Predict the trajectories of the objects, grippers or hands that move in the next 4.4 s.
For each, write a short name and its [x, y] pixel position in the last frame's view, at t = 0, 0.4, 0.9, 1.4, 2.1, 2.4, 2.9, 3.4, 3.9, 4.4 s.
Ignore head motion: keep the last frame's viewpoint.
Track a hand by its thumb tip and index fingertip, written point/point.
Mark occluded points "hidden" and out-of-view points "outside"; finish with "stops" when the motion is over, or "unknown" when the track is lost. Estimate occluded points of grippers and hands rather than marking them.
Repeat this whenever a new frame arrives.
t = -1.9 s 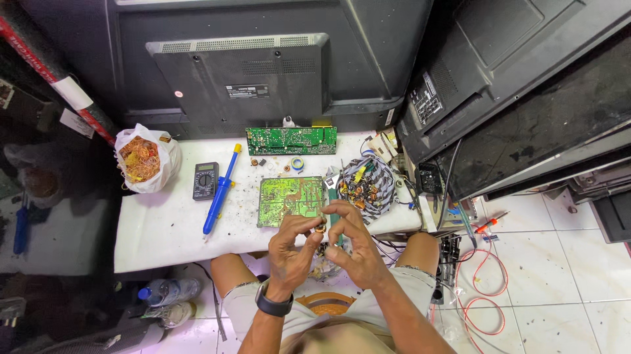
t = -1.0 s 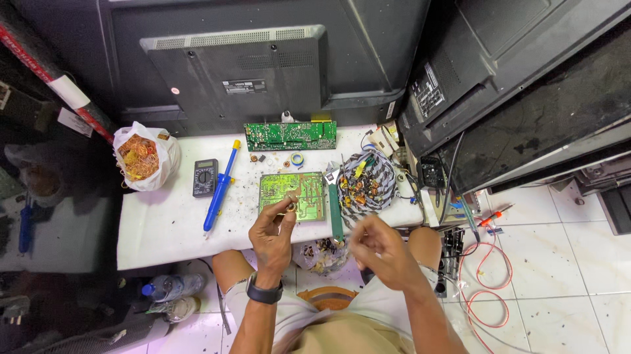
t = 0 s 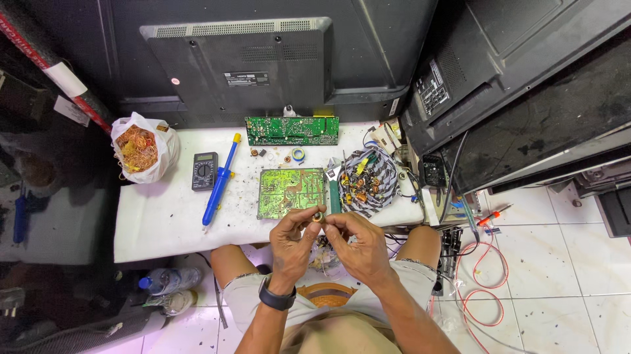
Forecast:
small copper-wound toroid coil: [317, 216] [321, 217] [320, 217] [322, 219] [322, 220] [322, 220] [324, 228] [327, 231] [323, 219] [323, 218]
left hand: [321, 223]/[318, 207] [315, 220]/[319, 209] [312, 216]/[326, 213] [316, 216]/[322, 223] [322, 227]/[323, 212] [321, 228]/[319, 212] [328, 237]/[318, 216] [333, 239]/[324, 221] [320, 226]/[322, 207] [322, 225]/[323, 207]
right hand: [327, 223]/[324, 223] [329, 219]/[327, 219] [327, 223]/[327, 227] [334, 222]/[330, 221] [334, 233]/[332, 224] [333, 233]/[327, 224] [332, 232]/[333, 228] [337, 232]/[337, 228] [331, 233]/[326, 225] [334, 228]/[327, 218]

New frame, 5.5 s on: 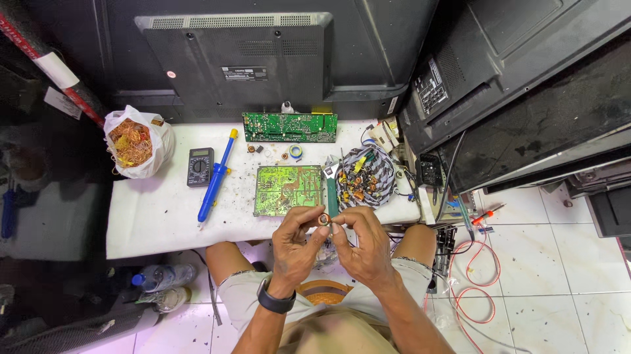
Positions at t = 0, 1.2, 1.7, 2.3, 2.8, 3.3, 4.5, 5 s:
left hand: [326, 225]/[321, 205] [335, 234]/[322, 222] [330, 231]/[330, 216] [320, 221]/[333, 222] [323, 223]/[335, 214] [328, 224]/[326, 211] [318, 220]/[321, 237] [321, 218]/[333, 209]

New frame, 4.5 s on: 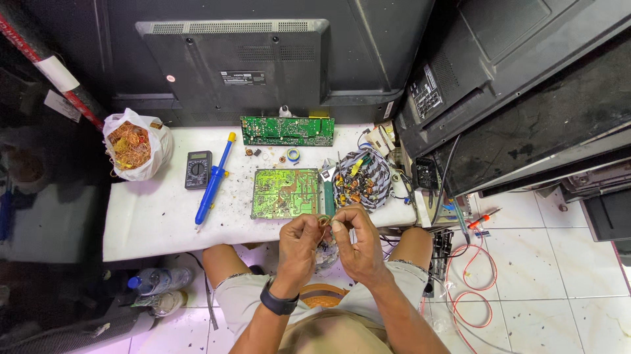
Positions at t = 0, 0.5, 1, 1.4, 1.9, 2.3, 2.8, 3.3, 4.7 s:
left hand: [314, 220]/[318, 238] [317, 218]/[329, 211] [316, 216]/[320, 204] [318, 218]/[321, 206] [323, 223]/[323, 210] [334, 231]/[324, 214] [332, 234]/[325, 219] [324, 226]/[317, 218] [324, 224]/[320, 214]
right hand: [338, 224]/[336, 223] [336, 220]/[336, 223] [326, 223]/[333, 216] [334, 219]/[332, 216] [338, 220]/[335, 220] [339, 224]/[338, 221] [339, 231]/[335, 228] [330, 228]/[328, 224] [320, 223]/[317, 211]

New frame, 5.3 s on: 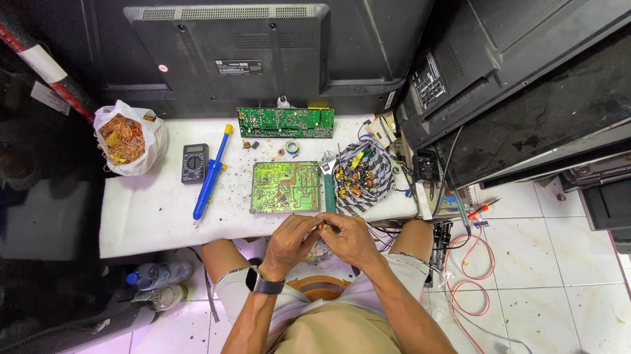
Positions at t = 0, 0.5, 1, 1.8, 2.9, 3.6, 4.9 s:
small copper-wound toroid coil: [321, 223] [321, 219] [314, 213] [292, 210] [301, 208] stops
green-handled adjustable wrench: [329, 190] [329, 190] [329, 190] [331, 193] [339, 237] [342, 240] [343, 242]
left hand: [321, 227]/[323, 221] [320, 223]/[320, 217] [318, 219]/[312, 208] [286, 214]/[289, 194] [295, 210]/[302, 196] [297, 213]/[302, 199] [302, 217]/[306, 204]
right hand: [325, 227]/[316, 224] [325, 223]/[315, 221] [330, 208]/[325, 200] [323, 202]/[335, 189] [320, 223]/[318, 233] [325, 232]/[328, 237] [323, 239]/[330, 232]

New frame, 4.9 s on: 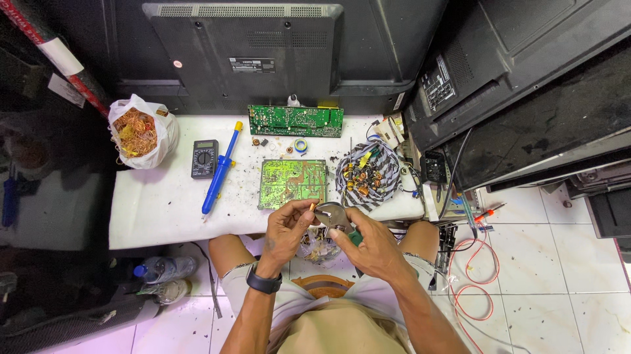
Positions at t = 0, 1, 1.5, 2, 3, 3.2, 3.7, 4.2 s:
right hand: [333, 234]/[340, 227] [335, 231]/[345, 234] [335, 235]/[346, 237] [337, 233]/[345, 240] [337, 234]/[347, 244] [335, 234]/[349, 243] [335, 233]/[347, 242] [338, 233]/[352, 239]

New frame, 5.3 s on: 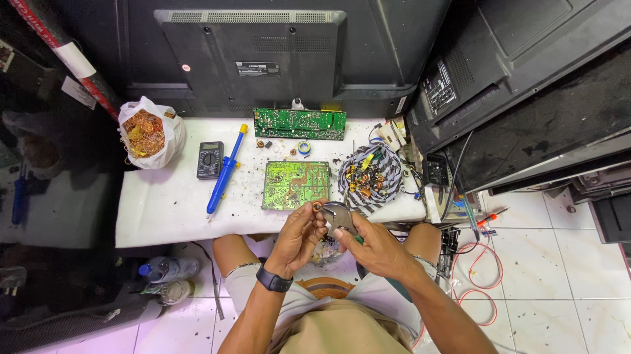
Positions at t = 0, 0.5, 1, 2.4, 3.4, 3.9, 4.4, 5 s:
left hand: [310, 205]/[325, 202] [314, 208]/[323, 196] [317, 212]/[322, 198] stops

